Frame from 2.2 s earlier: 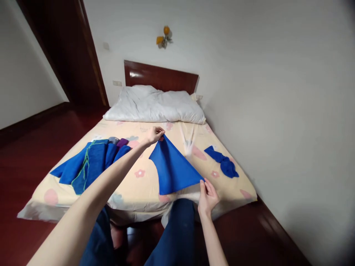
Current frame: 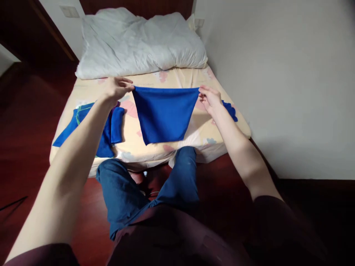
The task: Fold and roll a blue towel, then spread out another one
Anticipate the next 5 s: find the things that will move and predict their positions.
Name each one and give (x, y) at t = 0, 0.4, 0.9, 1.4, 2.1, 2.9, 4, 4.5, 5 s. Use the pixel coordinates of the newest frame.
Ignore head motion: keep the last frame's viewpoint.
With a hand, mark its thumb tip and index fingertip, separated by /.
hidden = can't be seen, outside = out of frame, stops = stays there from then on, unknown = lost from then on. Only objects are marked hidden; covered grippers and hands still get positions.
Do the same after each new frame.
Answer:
blue towel: (165, 113) (159, 105) (159, 127) (158, 132) stops
right hand: (198, 87)/(199, 87) (188, 116)/(188, 114) (177, 141)/(179, 139) (181, 146)/(182, 142) (181, 149)/(182, 147) (181, 144)/(181, 146) (158, 119)/(160, 114) (164, 116)/(168, 111) (156, 131)/(157, 124)

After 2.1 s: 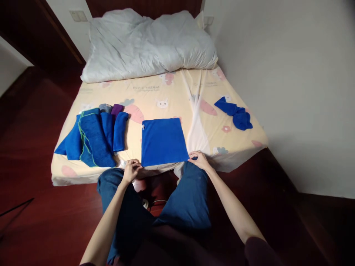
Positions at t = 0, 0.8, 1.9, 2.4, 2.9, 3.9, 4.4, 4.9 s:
left hand: (142, 166)/(141, 166) (144, 121)/(142, 124) (158, 127)/(155, 121) (156, 125)/(151, 119) (162, 138)/(161, 131) (149, 196)/(151, 186) unknown
right hand: (188, 159)/(189, 157) (188, 154)/(188, 155) (164, 125)/(165, 118) (170, 121)/(174, 115) (161, 138)/(162, 130) (184, 160)/(182, 154) (185, 162)/(185, 158) (184, 161)/(180, 157)

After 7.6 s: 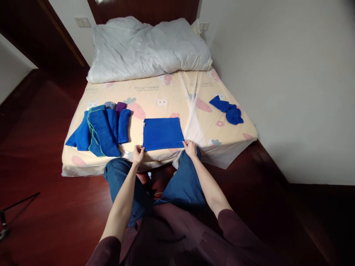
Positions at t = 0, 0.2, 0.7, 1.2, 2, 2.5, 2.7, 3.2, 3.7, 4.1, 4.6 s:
left hand: (144, 147)/(141, 147) (143, 147)/(140, 147) (150, 151)/(153, 146) (148, 151)/(151, 143) (143, 155)/(146, 153) (144, 152)/(144, 151) (143, 148)/(142, 152) (142, 147)/(142, 151) (142, 147)/(141, 150) (151, 153)/(153, 147) (148, 150)/(152, 143)
right hand: (183, 142)/(183, 143) (184, 142)/(183, 142) (179, 149)/(174, 145) (180, 149)/(176, 142) (186, 150)/(181, 146) (185, 147)/(182, 145) (184, 145)/(183, 146) (183, 146)/(183, 147) (184, 146)/(183, 145) (177, 150)/(173, 146) (178, 149)/(174, 142)

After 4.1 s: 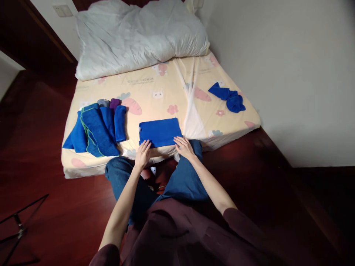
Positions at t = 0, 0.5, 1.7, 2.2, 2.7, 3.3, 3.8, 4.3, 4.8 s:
left hand: (149, 150)/(152, 144) (147, 147)/(150, 139) (141, 145)/(141, 145) (142, 146)/(139, 143) (142, 146)/(139, 143) (142, 146)/(139, 144) (142, 147)/(146, 143) (145, 150)/(145, 142) (140, 148)/(142, 141)
right hand: (177, 144)/(172, 141) (177, 144)/(172, 137) (180, 133)/(180, 135) (179, 134)/(181, 133) (180, 134)/(181, 132) (179, 134)/(181, 133) (180, 136)/(174, 135) (179, 141)/(174, 134) (181, 135)/(178, 131)

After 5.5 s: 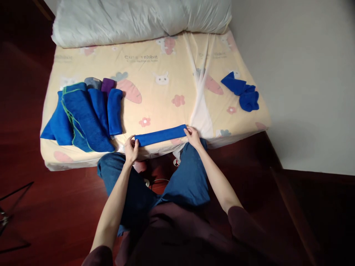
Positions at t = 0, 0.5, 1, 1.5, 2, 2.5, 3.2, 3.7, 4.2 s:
blue towel: (161, 135) (161, 136) (161, 136) (160, 137) (161, 137) (159, 135) (117, 118) (114, 120) (110, 120)
left hand: (137, 140)/(135, 135) (138, 140)/(136, 136) (153, 145)/(154, 134) (144, 153)/(141, 144) (146, 140)/(147, 145) (141, 137)/(138, 142) (95, 117)/(90, 109) (86, 116)/(84, 111) (129, 138)/(132, 132)
right hand: (184, 129)/(183, 128) (184, 129)/(184, 128) (176, 140)/(170, 132) (179, 134)/(174, 129) (180, 136)/(174, 129) (178, 138)/(175, 132) (128, 141)/(128, 137) (123, 145)/(124, 141) (132, 144)/(131, 137)

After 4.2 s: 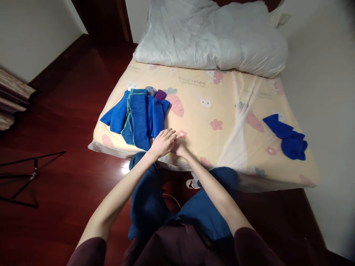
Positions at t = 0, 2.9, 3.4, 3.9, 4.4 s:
blue towel: (287, 137) (231, 153) (226, 154) (227, 165) (217, 178)
left hand: (173, 143)/(177, 139) (199, 204)/(200, 198) (184, 206)/(188, 203) (187, 203)/(196, 195) (188, 210)/(190, 204)
right hand: (166, 148)/(167, 142) (205, 169)/(199, 168) (215, 166)/(212, 164) (197, 197)/(189, 194) (191, 212)/(187, 209)

